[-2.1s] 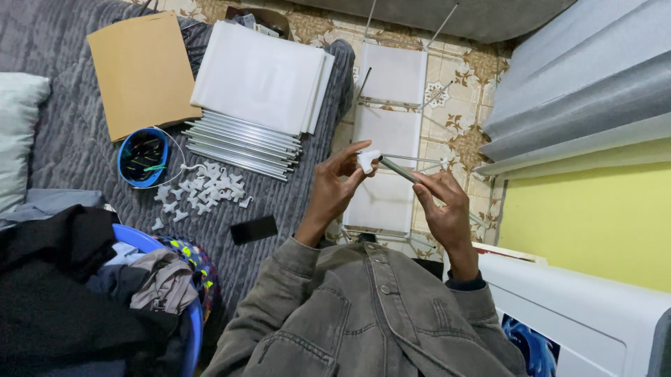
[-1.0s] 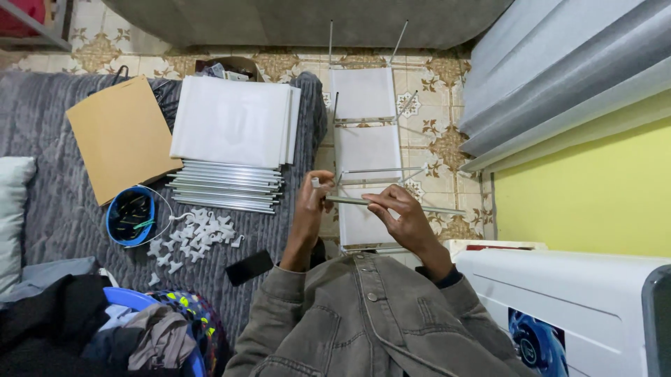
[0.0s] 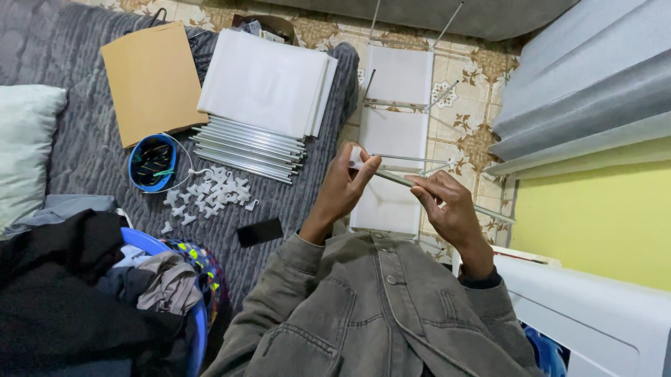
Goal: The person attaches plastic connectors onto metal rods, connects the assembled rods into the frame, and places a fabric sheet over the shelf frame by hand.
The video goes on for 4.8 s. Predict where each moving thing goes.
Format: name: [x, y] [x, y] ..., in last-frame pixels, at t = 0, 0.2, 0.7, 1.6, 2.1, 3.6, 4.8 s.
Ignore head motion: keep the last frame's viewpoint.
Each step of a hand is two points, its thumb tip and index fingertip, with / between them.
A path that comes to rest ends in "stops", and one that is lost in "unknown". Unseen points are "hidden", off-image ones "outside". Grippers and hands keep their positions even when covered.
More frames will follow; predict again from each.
silver metal rod: [440, 195] [450, 196] [440, 203] [433, 194] [426, 216] [402, 218] [271, 214]
white plastic connector: [356, 158] [356, 158] [342, 163] [333, 193] hidden hidden hidden
left hand: [376, 159]/[365, 164] [373, 158]/[362, 160] [356, 162]/[347, 164] [360, 183]/[347, 200] [356, 165]/[352, 201] [308, 184]/[318, 212] [298, 237]/[300, 230]
right hand: [410, 190]/[408, 174] [411, 189]/[411, 177] [398, 190]/[399, 189] [380, 208]/[389, 197] [373, 214]/[397, 220] [402, 218]/[425, 229] [314, 222]/[300, 221]

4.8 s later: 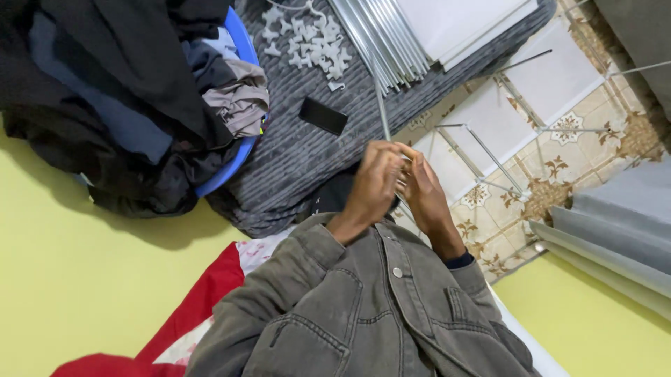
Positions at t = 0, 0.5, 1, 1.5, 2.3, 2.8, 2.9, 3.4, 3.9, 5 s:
silver metal rod: [384, 117] [381, 94] [370, 81] [373, 75] [503, 72] [532, 140] [532, 148] [530, 184] [546, 200] [505, 209]
white plastic connector: hidden hidden hidden hidden [517, 173] [585, 248] [587, 257] [600, 295] [593, 301] [571, 304]
white plastic connector: hidden hidden [344, 58] [348, 64] [414, 94] [456, 98] [453, 94] [458, 84] [478, 92] [445, 116]
left hand: [395, 160]/[398, 155] [391, 135]/[401, 138] [356, 75]/[344, 60] [351, 68]/[347, 65] [421, 83]/[419, 92] [456, 77]/[462, 90] [452, 78]/[461, 83] [472, 63]/[475, 67] [504, 54]/[485, 88] [481, 109]/[440, 118]
right hand: [417, 158]/[398, 145] [407, 131]/[402, 130] [400, 114]/[398, 111] [407, 106]/[404, 107] [529, 152]/[514, 134] [613, 222]/[578, 207] [613, 232]/[581, 217] [626, 270]/[590, 264] [615, 279]/[583, 270] [564, 283]/[548, 275]

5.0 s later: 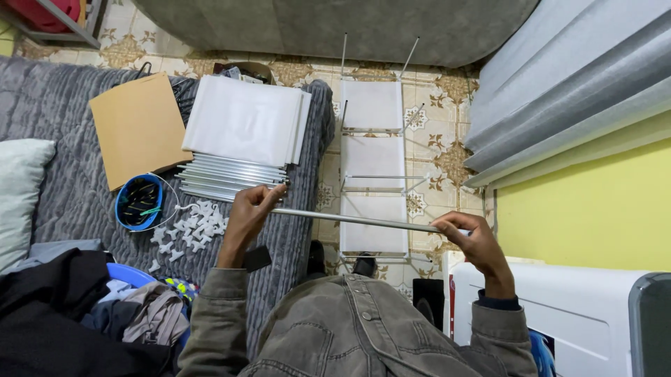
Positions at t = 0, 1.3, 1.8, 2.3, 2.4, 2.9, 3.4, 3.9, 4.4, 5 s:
silver metal rod: [359, 220] [347, 218] [392, 205] [380, 212] [377, 207] [377, 207] [386, 208] [368, 207] [328, 188] [352, 181]
white plastic connector: [459, 231] [452, 224] [490, 199] [484, 212] [484, 209] [472, 207] [474, 200] [452, 210] [418, 215] [450, 208]
white plastic connector: [265, 208] [252, 212] [300, 210] [274, 213] [272, 209] [283, 206] [300, 213] [284, 200] [232, 160] [255, 158]
left hand: [280, 187]/[268, 210] [269, 193]/[250, 217] [309, 199]/[316, 212] [279, 179]/[305, 203] [277, 172]/[306, 198] [306, 182]/[312, 210] [318, 191]/[319, 218] [292, 183]/[297, 191] [214, 148]/[234, 147] [252, 134]/[269, 162]
right hand: [440, 225]/[434, 228] [423, 218]/[425, 223] [479, 174]/[473, 180] [478, 197]/[465, 210] [481, 187]/[467, 206] [472, 183]/[461, 208] [470, 176]/[462, 199] [444, 193]/[432, 195] [412, 197]/[391, 206] [449, 182]/[427, 201]

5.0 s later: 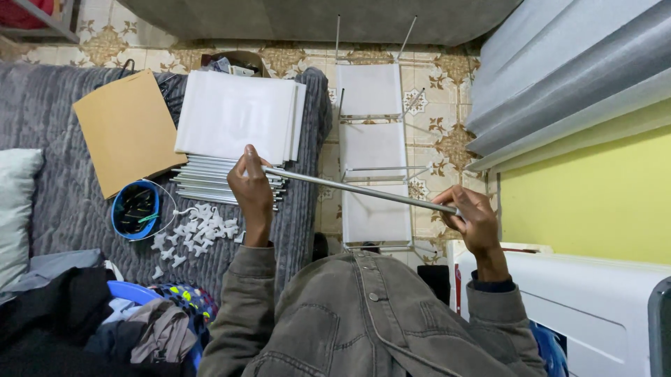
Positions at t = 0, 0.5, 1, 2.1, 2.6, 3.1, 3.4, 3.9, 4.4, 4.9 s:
silver metal rod: [356, 190] [356, 191] [379, 188] [403, 211] [437, 230] [411, 229] [409, 219] [413, 193] [396, 218] [390, 207]
white plastic connector: [460, 213] [460, 218] [488, 198] [498, 202] [530, 210] [516, 208] [514, 198] [511, 148] [468, 219] [489, 208]
white plastic connector: [252, 171] [256, 169] [269, 185] [307, 221] [346, 244] [308, 246] [307, 235] [340, 221] [328, 209] [289, 203]
left hand: [247, 146]/[267, 173] [243, 147]/[265, 173] [265, 168]/[281, 185] [313, 200]/[318, 213] [361, 226]/[354, 234] [318, 218]/[328, 234] [319, 208]/[325, 225] [341, 198]/[351, 208] [343, 194]/[338, 205] [300, 181]/[303, 206]
right hand: [459, 186]/[435, 204] [461, 188]/[438, 209] [492, 165]/[468, 181] [513, 194]/[491, 187] [539, 200]/[528, 202] [518, 191]/[519, 206] [513, 182]/[514, 197] [421, 182]/[393, 184] [372, 218]/[377, 217] [485, 194]/[482, 195]

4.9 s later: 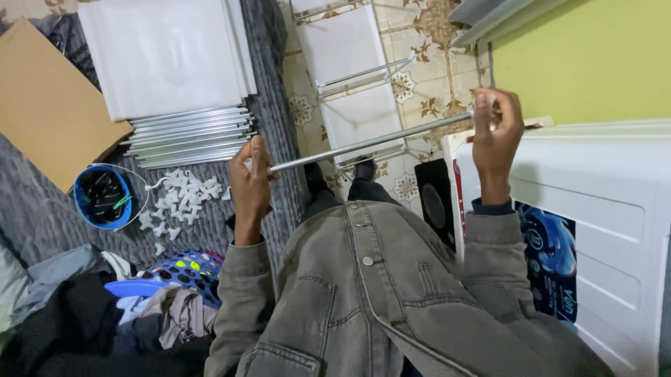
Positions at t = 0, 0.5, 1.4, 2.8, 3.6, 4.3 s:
silver metal rod: [372, 141] [368, 151] [354, 152] [395, 147] [392, 144] [398, 140]
white plastic connector: [488, 113] [487, 121] [465, 139] [468, 110] [418, 119] [427, 112]
white plastic connector: [255, 168] [249, 171] [246, 157] [320, 176] [358, 166] [361, 164]
left hand: [259, 139]/[272, 165] [264, 143]/[262, 166] [253, 129]/[261, 156] [327, 163]/[331, 163] [364, 164]/[353, 152] [351, 163]/[361, 161]
right hand: [482, 97]/[478, 97] [480, 88]/[467, 120] [471, 105]/[462, 139] [426, 127]/[419, 124] [366, 166]/[351, 155] [354, 163]/[354, 160]

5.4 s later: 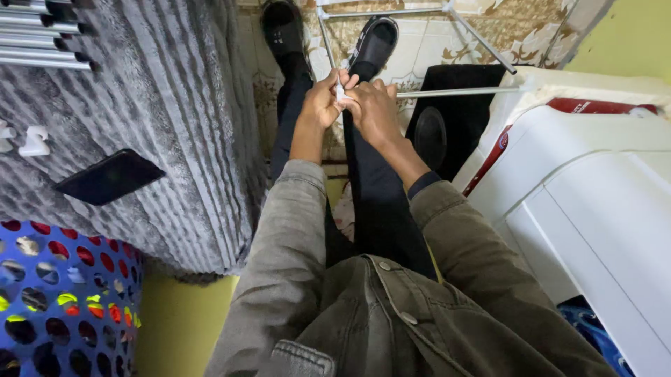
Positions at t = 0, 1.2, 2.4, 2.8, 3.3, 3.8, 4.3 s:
silver metal rod: [435, 93] [433, 94] [439, 88] [433, 88] [398, 79] [395, 81] [394, 91]
white plastic connector: [526, 86] [519, 88] [530, 77] [521, 80] [496, 77] [486, 77] [485, 86]
white plastic connector: [341, 92] [345, 94] [358, 88] [354, 87] [305, 70] [320, 74] [320, 74]
left hand: [332, 68]/[344, 72] [335, 74]/[345, 81] [329, 71]/[348, 77] [332, 74]/[338, 82] [279, 59]/[299, 54] [403, 92]/[410, 94] [472, 68]/[484, 76]
right hand: [343, 102]/[341, 101] [347, 101]/[347, 102] [349, 95]/[350, 94] [343, 96]/[348, 92] [429, 60]/[435, 53] [493, 79]/[492, 71] [492, 86]/[493, 78]

